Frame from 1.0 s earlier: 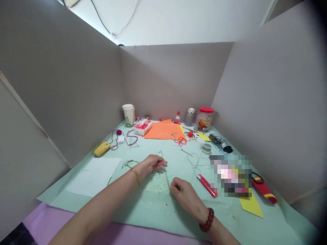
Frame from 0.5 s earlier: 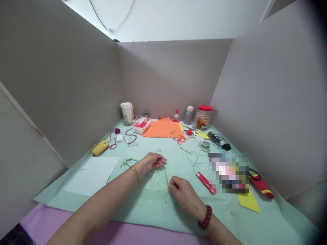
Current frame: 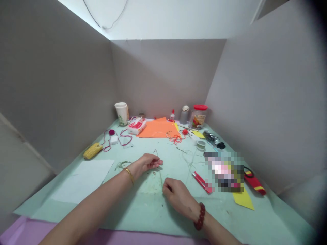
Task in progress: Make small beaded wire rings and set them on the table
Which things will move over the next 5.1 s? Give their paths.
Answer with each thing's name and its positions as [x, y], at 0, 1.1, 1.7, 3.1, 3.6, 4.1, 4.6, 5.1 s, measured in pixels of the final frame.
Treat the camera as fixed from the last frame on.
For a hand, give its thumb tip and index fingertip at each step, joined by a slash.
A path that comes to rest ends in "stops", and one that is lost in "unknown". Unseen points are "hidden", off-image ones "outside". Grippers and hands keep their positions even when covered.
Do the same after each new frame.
thin green cord with bead: [161, 177] [158, 171] [159, 170] [160, 170] [159, 173] [161, 176] [162, 174] [162, 169]
left hand: [158, 159]/[159, 159] [161, 158]/[159, 158] [161, 158]/[158, 159] [160, 157]/[159, 159] [158, 158]/[157, 159] [158, 159]/[157, 160] [151, 162]/[148, 165] [147, 153]/[147, 156]
right hand: [166, 187]/[166, 193] [162, 190]/[162, 193] [163, 190]/[166, 191] [162, 192]/[163, 192] [165, 186]/[167, 192] [168, 186]/[170, 189] [168, 185]/[171, 189] [171, 179]/[173, 184]

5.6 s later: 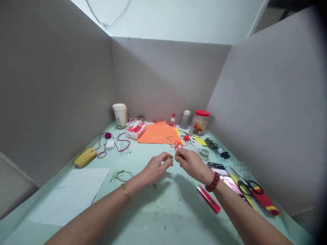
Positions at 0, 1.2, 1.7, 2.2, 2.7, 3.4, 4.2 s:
thin green cord with bead: [174, 159] [165, 169] [161, 172] [157, 165] [157, 166] [158, 170] [157, 173]
left hand: [172, 160]/[175, 159] [165, 168]/[162, 170] [163, 171]/[159, 177] [156, 165]/[155, 169] [157, 168]/[156, 173] [158, 172]/[157, 178] [156, 179]/[155, 181]
right hand: [178, 157]/[179, 162] [168, 170]/[168, 172] [164, 173]/[162, 174] [161, 160]/[160, 163] [161, 164]/[158, 167] [161, 170]/[163, 173] [157, 170]/[161, 172]

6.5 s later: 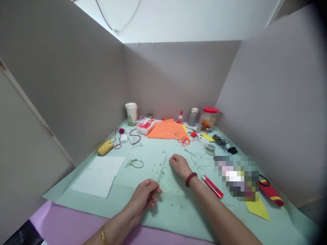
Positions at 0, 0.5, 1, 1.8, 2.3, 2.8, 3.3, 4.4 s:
long thin green cord: [197, 160] [197, 160] [197, 160] [190, 165] [189, 166] [191, 164] [195, 161] [196, 162]
left hand: [158, 182]/[157, 187] [161, 184]/[160, 190] [162, 184]/[161, 190] [166, 188]/[165, 193] [163, 186]/[167, 191] [166, 186]/[164, 193] stops
right hand: [172, 161]/[172, 164] [174, 161]/[172, 165] [175, 163]/[173, 167] [163, 184]/[166, 186] [164, 185]/[167, 186] [165, 182]/[168, 187] [171, 161]/[169, 159] [176, 165]/[173, 164]

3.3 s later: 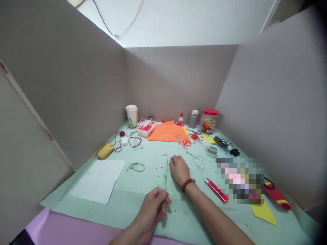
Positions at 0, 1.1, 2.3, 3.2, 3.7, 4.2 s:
thin green cord with bead: [166, 176] [167, 176] [168, 177] [160, 166] [164, 148] [170, 137]
left hand: [168, 190]/[167, 200] [167, 189]/[166, 197] [169, 189]/[171, 201] [158, 167]/[156, 174] [165, 143]/[162, 146] [163, 131]/[156, 133]
right hand: [173, 163]/[171, 162] [178, 168]/[175, 167] [169, 175]/[169, 177] [164, 165]/[158, 163] [165, 154]/[165, 155] [175, 144]/[175, 145]

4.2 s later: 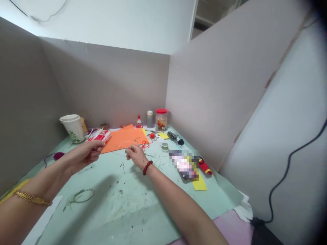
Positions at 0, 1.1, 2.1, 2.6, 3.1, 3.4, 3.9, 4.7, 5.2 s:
thin green cord with bead: [119, 146] [110, 205] [116, 236] [114, 237] outside [154, 217] [160, 192] [150, 192] [145, 205]
left hand: [106, 143]/[99, 147] [102, 197]/[99, 202] [109, 239]/outside [116, 233]/outside [120, 216]/[135, 206] [131, 215]/[155, 212] [157, 202]/[162, 205] [143, 189]/[148, 182] [142, 193]/[143, 203]
right hand: [127, 151]/[127, 153] [116, 210]/[111, 230] [114, 240]/outside outside [132, 227]/[132, 242] [159, 181]/[159, 186] [173, 163]/[176, 167] [153, 186]/[151, 196] [146, 197]/[146, 210]

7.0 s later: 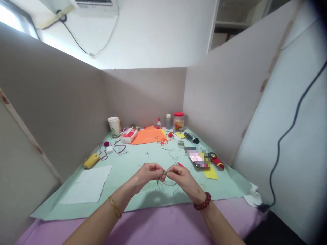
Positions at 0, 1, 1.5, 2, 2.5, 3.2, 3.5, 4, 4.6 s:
thin green cord with bead: [173, 187] [184, 191] [186, 187] [185, 186] [185, 187] [183, 184] [183, 182] [168, 177] [155, 164]
green braided cord bracelet: [167, 179] [180, 182] [178, 175] [178, 177] [178, 179] [175, 173] [169, 171] [122, 169] [119, 165]
left hand: [164, 172]/[164, 173] [175, 183]/[173, 182] [172, 176]/[170, 177] [174, 179]/[172, 178] [172, 179]/[171, 179] [169, 171]/[171, 175] [163, 168]/[164, 170] [123, 161]/[122, 160] [148, 154]/[151, 158]
right hand: [167, 173]/[167, 178] [179, 177]/[176, 178] [181, 174]/[178, 172] [176, 172]/[175, 176] [177, 172]/[175, 177] [175, 174]/[175, 173] [178, 164]/[177, 167] [160, 159]/[158, 162] [151, 155]/[152, 158]

